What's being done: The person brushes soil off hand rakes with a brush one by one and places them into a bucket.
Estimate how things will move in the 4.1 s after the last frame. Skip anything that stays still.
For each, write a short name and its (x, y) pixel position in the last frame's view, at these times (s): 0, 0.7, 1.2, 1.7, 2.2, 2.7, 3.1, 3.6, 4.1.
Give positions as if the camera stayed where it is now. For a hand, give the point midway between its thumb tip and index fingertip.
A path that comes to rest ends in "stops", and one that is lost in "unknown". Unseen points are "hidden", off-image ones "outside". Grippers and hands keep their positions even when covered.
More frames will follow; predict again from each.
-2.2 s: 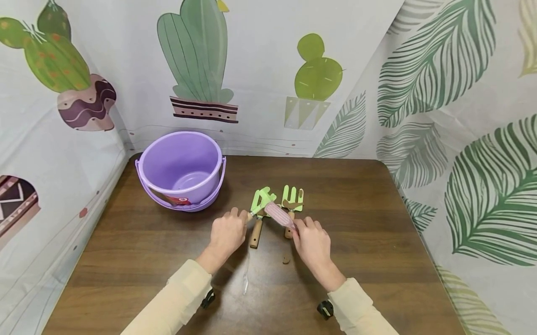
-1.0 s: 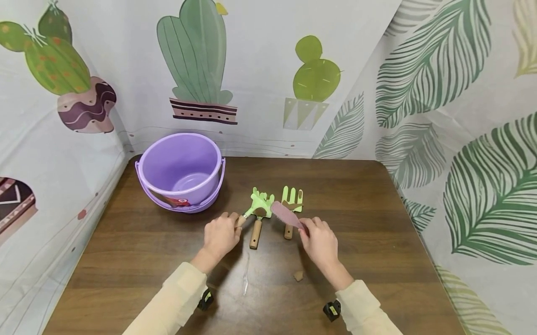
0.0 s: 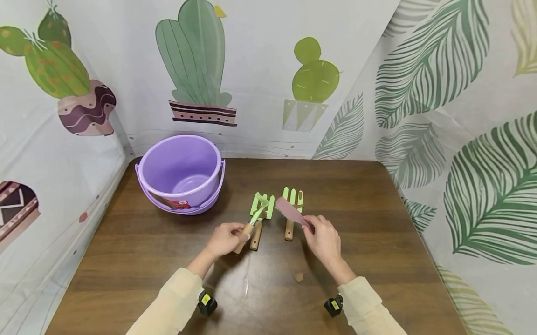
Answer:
pink cleaning brush: (293, 213) (291, 211) (291, 210) (287, 208) (286, 207) (281, 208) (280, 212) (280, 212) (285, 214)
green claw rake with wooden handle: (251, 224) (254, 227) (258, 229) (257, 231) stops
left hand: (250, 233) (253, 239) (259, 242) (259, 245) stops
right hand: (306, 223) (304, 221) (304, 221) (301, 219) (299, 217) (295, 218) (293, 220) (295, 221) (299, 222)

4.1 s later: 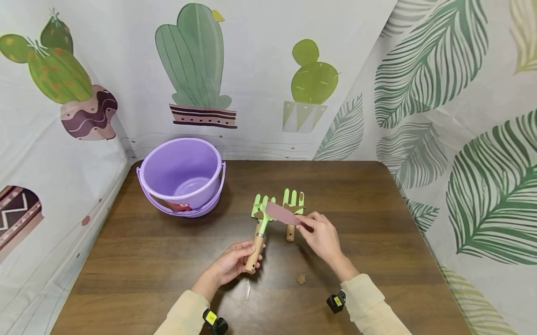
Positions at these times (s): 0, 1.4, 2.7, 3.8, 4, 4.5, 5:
green claw rake with wooden handle: (260, 235) (260, 238) (253, 239) (255, 242) (255, 244) stops
left hand: (263, 248) (262, 251) (255, 254) (254, 257) (253, 258) stops

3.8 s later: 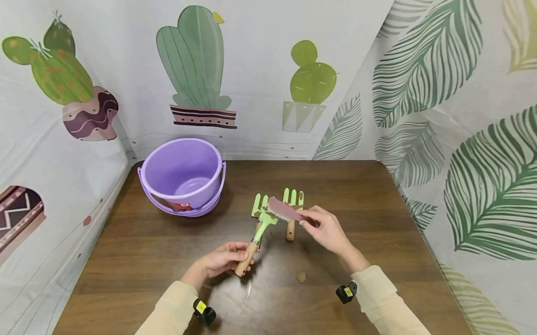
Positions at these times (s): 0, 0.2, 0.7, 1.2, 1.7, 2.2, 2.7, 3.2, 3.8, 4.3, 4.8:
pink cleaning brush: (288, 211) (286, 214) (288, 217) (292, 216) (295, 216) (296, 217) (302, 215) (304, 215) (307, 215) (306, 220) (307, 222)
green claw rake with wooden handle: (255, 241) (255, 243) (255, 245) (254, 246) (253, 245) (251, 246) (248, 240) (244, 236) (243, 233) (237, 228) (228, 222)
left hand: (255, 255) (254, 256) (254, 258) (252, 259) (251, 259) (250, 258) (247, 254) (241, 248) (241, 243) (233, 237) (222, 229)
right hand: (301, 220) (299, 221) (301, 224) (305, 224) (309, 224) (310, 225) (314, 225) (317, 225) (321, 226) (321, 229) (322, 231)

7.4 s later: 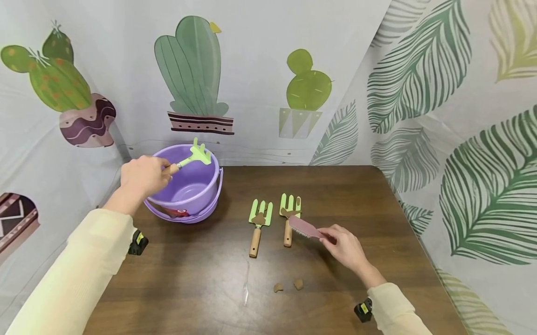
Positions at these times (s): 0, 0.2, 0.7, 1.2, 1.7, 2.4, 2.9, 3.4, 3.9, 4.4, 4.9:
green claw rake with wooden handle: (178, 166) (175, 166) (172, 168) (176, 174) (179, 180) (179, 185) (178, 197) (169, 201) stops
left hand: (175, 170) (174, 168) (169, 171) (170, 175) (173, 181) (173, 187) (174, 194) (172, 183) (185, 181) (208, 185) (228, 200)

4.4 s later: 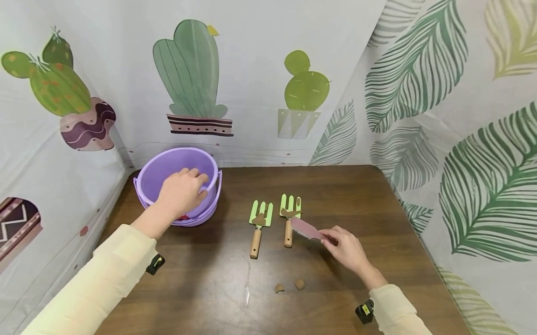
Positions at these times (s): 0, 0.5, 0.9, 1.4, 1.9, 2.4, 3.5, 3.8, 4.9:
left hand: (207, 186) (228, 201) (237, 216) (245, 230) (253, 237) (256, 238) (254, 238) (249, 236) (244, 235)

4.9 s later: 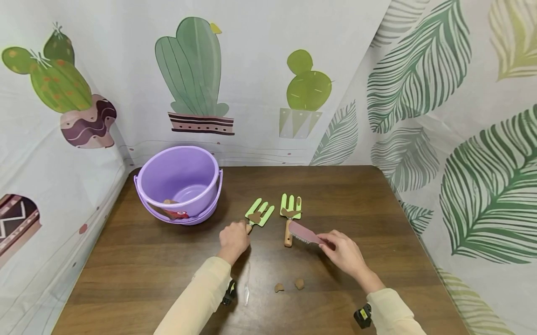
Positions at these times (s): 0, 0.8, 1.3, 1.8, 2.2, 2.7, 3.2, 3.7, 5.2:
pink cleaning brush: (307, 234) (307, 233) (306, 232) (304, 231) (300, 228) (295, 223) (287, 220) (277, 221) (273, 226)
green hand fork with wooden handle: (250, 225) (243, 228) (241, 227) (241, 226) (243, 228) (247, 232) (250, 235) stops
left hand: (245, 235) (238, 236) (234, 236) (233, 235) (233, 235) (237, 240) (241, 242) stops
right hand: (321, 243) (321, 242) (321, 241) (318, 239) (315, 236) (309, 231) (301, 228) (292, 228) (288, 231)

